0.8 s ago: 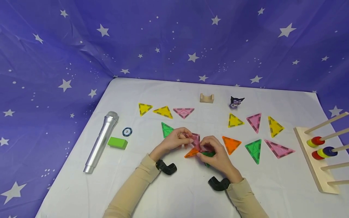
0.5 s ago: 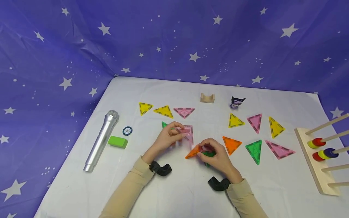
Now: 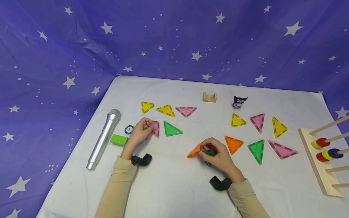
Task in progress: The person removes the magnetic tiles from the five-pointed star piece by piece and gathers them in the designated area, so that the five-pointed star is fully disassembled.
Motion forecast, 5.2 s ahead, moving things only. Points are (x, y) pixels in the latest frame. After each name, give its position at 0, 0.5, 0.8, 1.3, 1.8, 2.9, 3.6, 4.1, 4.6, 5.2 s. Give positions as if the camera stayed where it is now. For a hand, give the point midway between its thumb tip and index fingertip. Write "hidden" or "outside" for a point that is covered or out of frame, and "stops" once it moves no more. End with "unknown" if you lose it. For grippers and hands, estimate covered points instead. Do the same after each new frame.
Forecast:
orange triangular magnetic tile: (195, 151) (195, 151) (196, 151) (197, 145) (193, 131) (210, 117) stops
left hand: (151, 125) (171, 137) (193, 153) (193, 143) (191, 128) (199, 140) (202, 153) (202, 152) (202, 151) (200, 151)

